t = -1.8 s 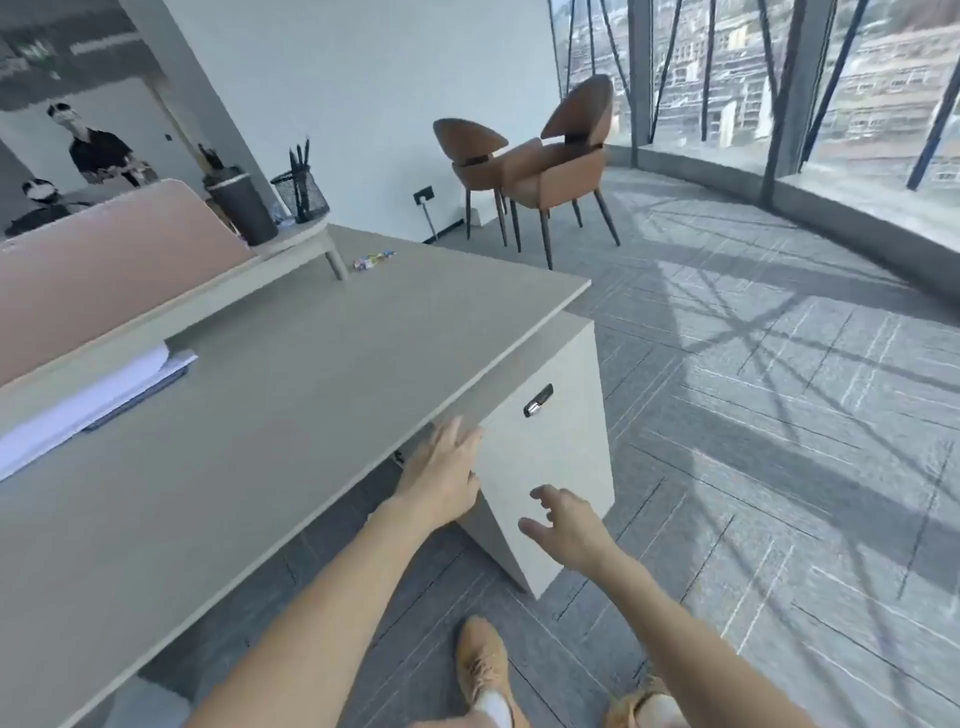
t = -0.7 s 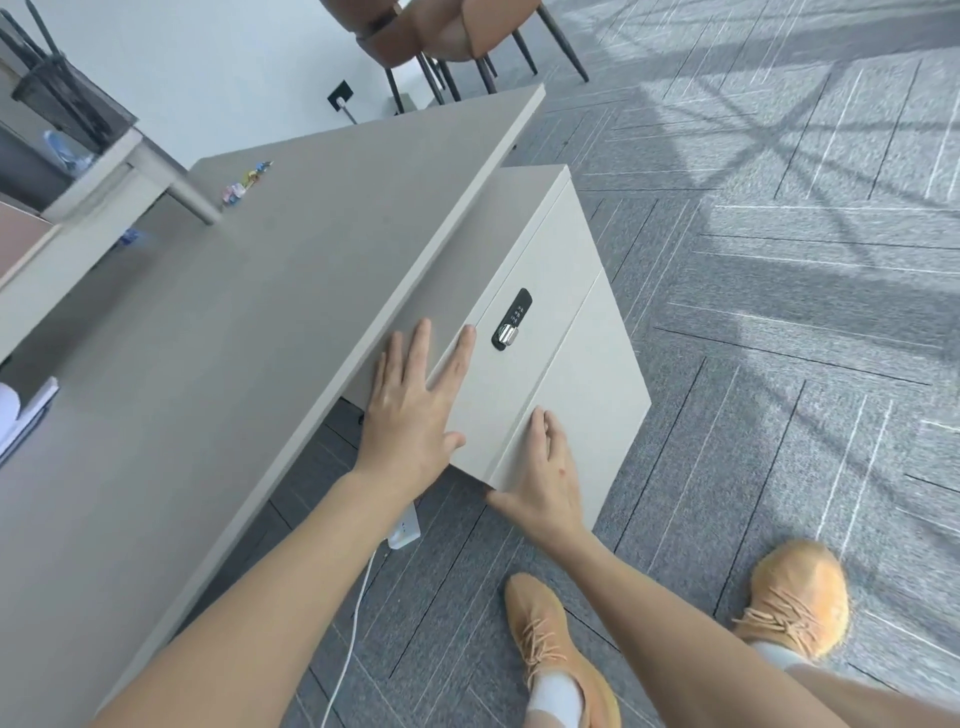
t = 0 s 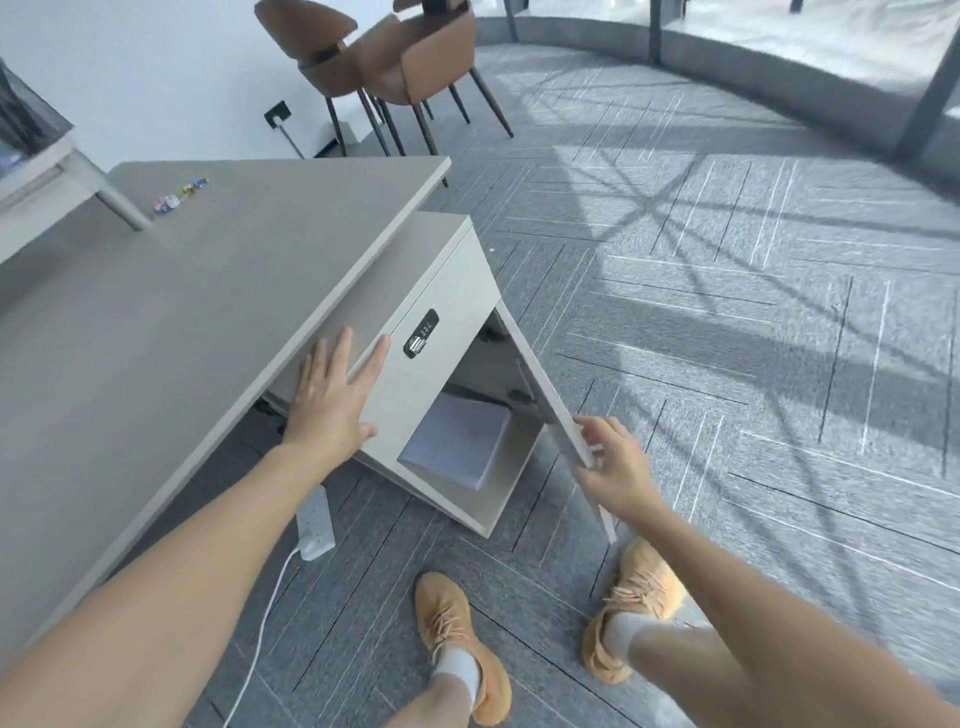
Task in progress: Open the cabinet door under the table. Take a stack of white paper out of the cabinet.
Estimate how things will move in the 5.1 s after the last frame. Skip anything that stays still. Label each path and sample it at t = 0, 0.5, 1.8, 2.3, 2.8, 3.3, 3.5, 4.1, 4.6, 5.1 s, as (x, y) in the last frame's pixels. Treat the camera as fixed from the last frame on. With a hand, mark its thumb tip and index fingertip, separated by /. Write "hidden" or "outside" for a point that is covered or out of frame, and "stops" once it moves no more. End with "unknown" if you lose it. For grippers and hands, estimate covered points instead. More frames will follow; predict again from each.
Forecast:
light grey cabinet door: (555, 413) (588, 385) (657, 353) stops
stack of white paper: (454, 438) (454, 438) (454, 438) (454, 438) (450, 429) (478, 444) (490, 454) (495, 455) (511, 439) (557, 398)
left hand: (372, 426)/(378, 332) (373, 423)/(379, 331) (490, 454)/(487, 454) (482, 458)/(480, 467) (477, 463)/(470, 478) (502, 489)/(494, 500) (512, 495)/(502, 509) (505, 486)/(503, 484) (519, 479)/(509, 473) (562, 453)/(554, 442)
right hand: (574, 467)/(570, 425) (645, 386)/(664, 349) (524, 435)/(531, 414) (494, 435)/(501, 420) (486, 427)/(495, 404) (531, 440)/(532, 433) (543, 448)/(547, 444) (541, 445)/(543, 450) (562, 422)/(570, 428) (639, 356)/(635, 369)

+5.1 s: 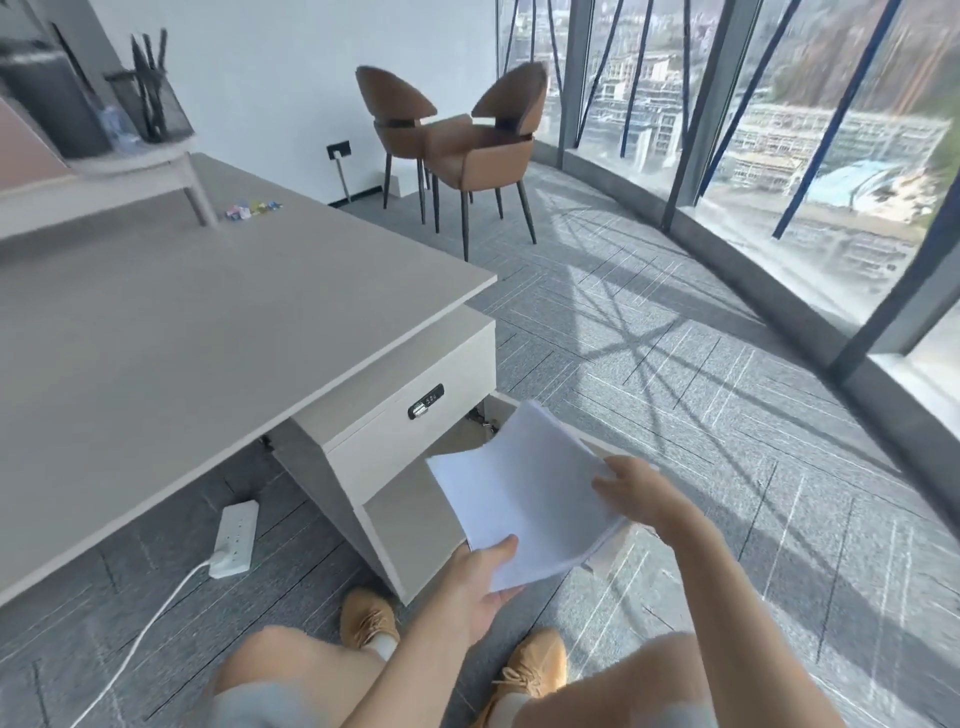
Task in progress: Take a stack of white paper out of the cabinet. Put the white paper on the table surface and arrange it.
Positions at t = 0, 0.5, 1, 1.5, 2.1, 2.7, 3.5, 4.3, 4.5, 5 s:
stack of white paper: (528, 495) (532, 375) outside outside outside outside outside (39, 290) (153, 285) (259, 258)
left hand: (518, 543)/(513, 530) (494, 468)/(496, 421) outside outside outside outside outside outside (102, 282)/(102, 290) (211, 261)/(194, 262)
right hand: (600, 481)/(594, 490) (701, 396)/(666, 400) (141, 129)/(164, 143) (44, 291)/(56, 275) outside outside outside (95, 263)/(119, 267) (184, 257)/(219, 273) (278, 235)/(304, 245)

